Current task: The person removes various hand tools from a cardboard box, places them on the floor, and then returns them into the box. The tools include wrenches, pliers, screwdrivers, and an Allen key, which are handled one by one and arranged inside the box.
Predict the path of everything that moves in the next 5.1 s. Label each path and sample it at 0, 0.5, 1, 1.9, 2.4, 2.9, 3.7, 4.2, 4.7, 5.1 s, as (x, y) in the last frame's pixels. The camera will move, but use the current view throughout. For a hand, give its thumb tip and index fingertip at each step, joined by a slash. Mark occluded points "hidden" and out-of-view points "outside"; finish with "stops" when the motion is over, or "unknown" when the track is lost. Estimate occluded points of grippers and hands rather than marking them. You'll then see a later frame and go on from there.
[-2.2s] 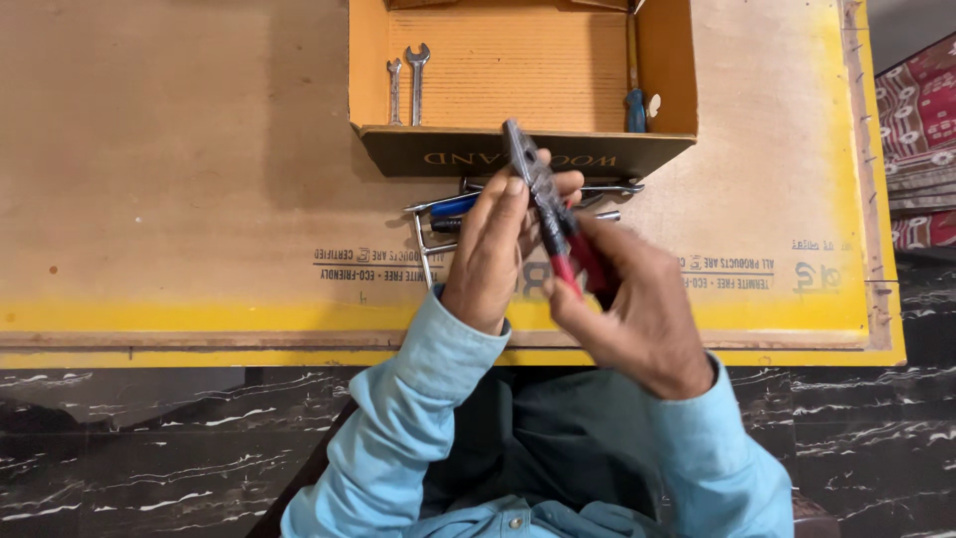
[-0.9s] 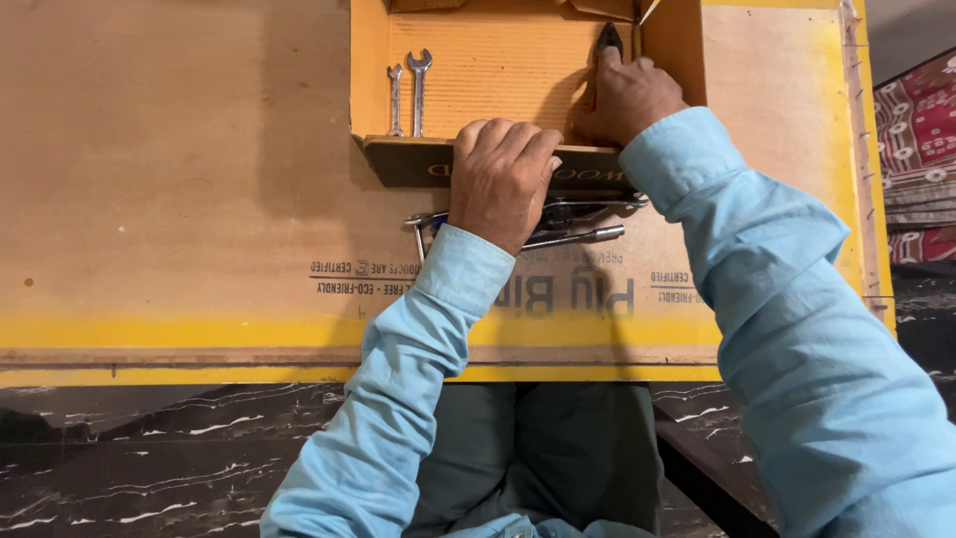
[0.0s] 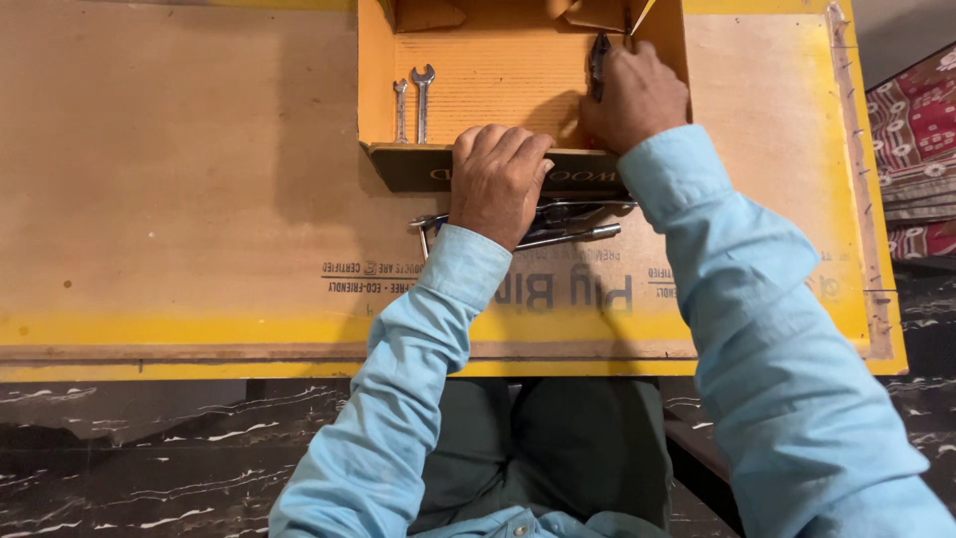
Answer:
steel T-handle socket wrench: (527, 244) (527, 244) (524, 247) (511, 256) (503, 270) (498, 277) (505, 263) (512, 275) (508, 286) (503, 287)
left hand: (548, 166)/(547, 143) (546, 163)/(547, 141) (471, 234)/(472, 206) (431, 265)/(406, 220) (425, 270)/(407, 222) (402, 255)/(385, 222) (390, 264)/(433, 226) (410, 260)/(419, 239) (392, 256)/(404, 242) (398, 258)/(410, 238)
right hand: (585, 103)/(616, 77) (613, 177)/(613, 143) (599, 250)/(606, 227) (583, 260)/(591, 245) (555, 281)/(551, 267) (549, 286)/(547, 274) (569, 275)/(560, 267) (594, 295)/(594, 275) (589, 325)/(585, 294) (576, 324)/(586, 298)

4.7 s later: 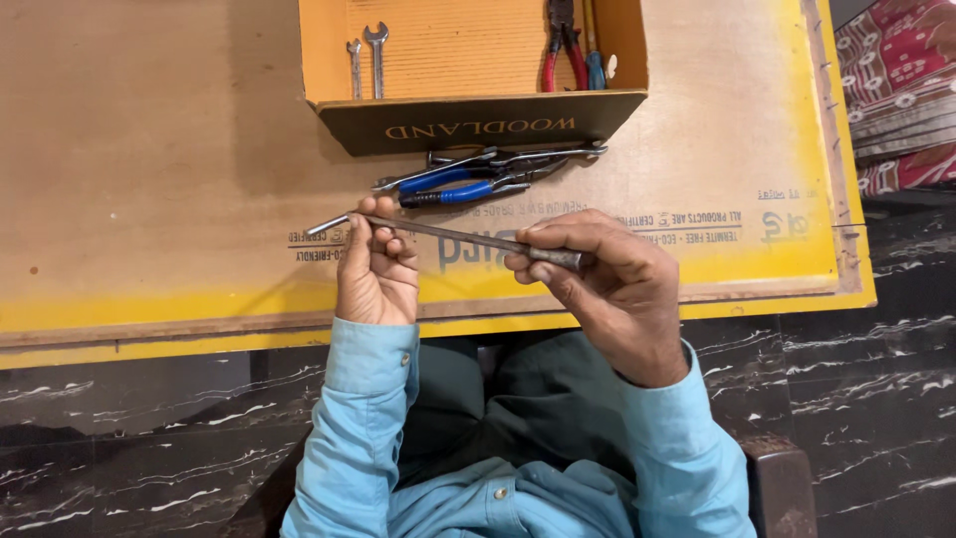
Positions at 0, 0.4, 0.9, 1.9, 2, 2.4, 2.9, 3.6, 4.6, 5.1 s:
steel T-handle socket wrench: (463, 238) (455, 239) (444, 237) (437, 241) (438, 240) (441, 242) (424, 204) (423, 13) outside outside
left hand: (355, 220)/(367, 206) (359, 219)/(370, 200) (364, 218)/(376, 193) (381, 218)/(393, 199) (385, 219)/(395, 198) (395, 216)/(401, 198) (428, 184)/(439, 165) (463, 89)/(460, 76) (504, 133)/(450, 135) (490, 137)/(448, 135)
right hand: (537, 267)/(531, 235) (527, 268)/(536, 241) (574, 241)/(567, 268) (563, 255)/(557, 252) (566, 253)/(559, 257) (542, 265)/(547, 255) (510, 241)/(508, 217) (519, 55)/(524, 51) outside outside

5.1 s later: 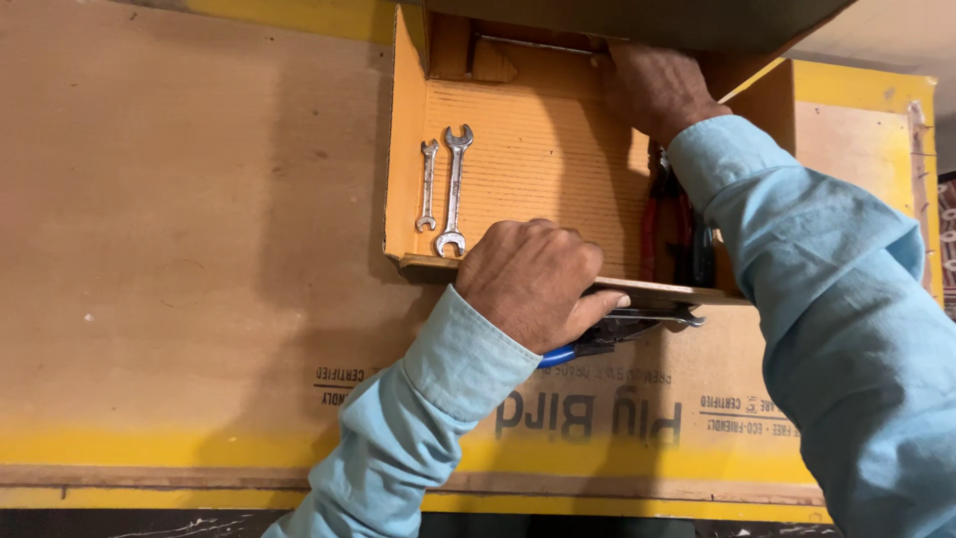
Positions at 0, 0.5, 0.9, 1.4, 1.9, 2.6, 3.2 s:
steel T-handle socket wrench: (547, 46) (548, 35) (567, 29) (622, 48) stops
left hand: (618, 303)/(562, 285) (615, 307)/(560, 289) (621, 301)/(564, 277) (614, 291)/(571, 256) (622, 290)/(584, 250) (593, 295)/(593, 284) (519, 351)/(499, 308)
right hand: (596, 61)/(597, 36) (599, 51)/(602, 34) (613, 98)/(621, 71) (614, 220)/(609, 204) (664, 322)/(672, 264) (646, 370)/(661, 337) (606, 353)/(629, 314)

